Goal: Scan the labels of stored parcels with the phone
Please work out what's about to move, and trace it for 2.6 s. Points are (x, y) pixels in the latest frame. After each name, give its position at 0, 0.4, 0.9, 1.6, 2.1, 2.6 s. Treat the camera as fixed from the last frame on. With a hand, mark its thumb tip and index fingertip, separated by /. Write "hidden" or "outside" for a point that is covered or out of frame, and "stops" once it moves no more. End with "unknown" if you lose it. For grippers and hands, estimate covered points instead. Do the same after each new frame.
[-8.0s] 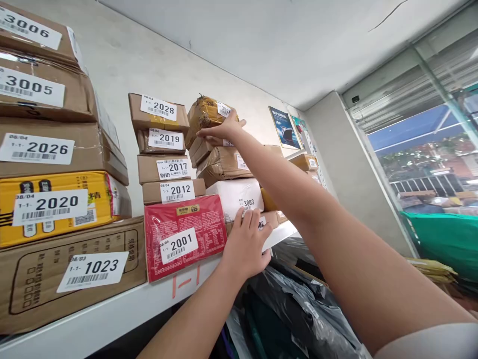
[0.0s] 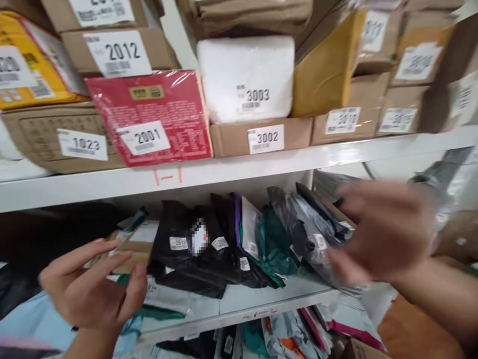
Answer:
smartphone: (199, 237) (181, 242) (183, 237) (178, 228) (114, 325) outside
long flat cardboard box: (136, 248) (136, 248) (135, 243) (107, 295) (119, 303) (125, 295)
left hand: (148, 258)/(139, 253) (132, 276)/(111, 257) (143, 263)/(132, 248) (109, 337)/(77, 351) (121, 348)/outside (119, 351)/(102, 358)
right hand: (295, 246)/(283, 236) (189, 230)/(197, 228) (188, 231)/(196, 229) (197, 219)/(191, 227) (157, 315)/(180, 282) outside/(127, 334)

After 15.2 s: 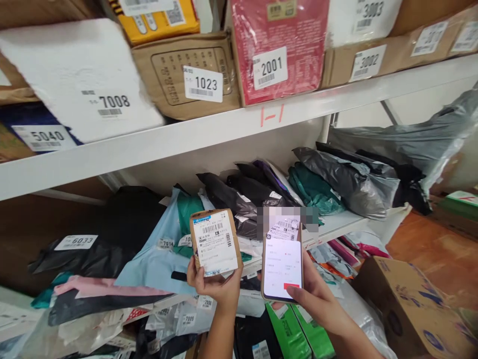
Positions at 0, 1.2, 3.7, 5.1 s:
smartphone: (282, 256) (445, 226) outside outside
small square cardboard box: (215, 244) (381, 199) hidden hidden
left hand: (235, 254)/(203, 267) (389, 216)/(394, 213) outside outside/(342, 358)
right hand: (287, 284)/(289, 238) (474, 250)/(438, 212) outside outside

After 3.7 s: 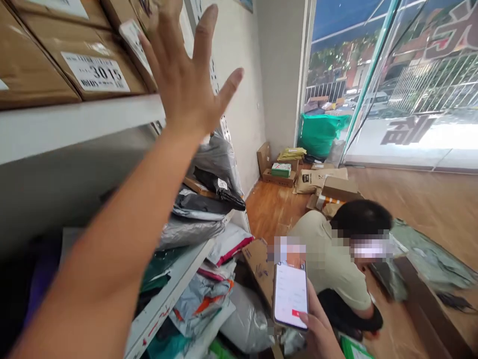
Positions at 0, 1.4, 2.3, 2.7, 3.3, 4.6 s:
smartphone: (290, 286) hidden hidden hidden hidden outside

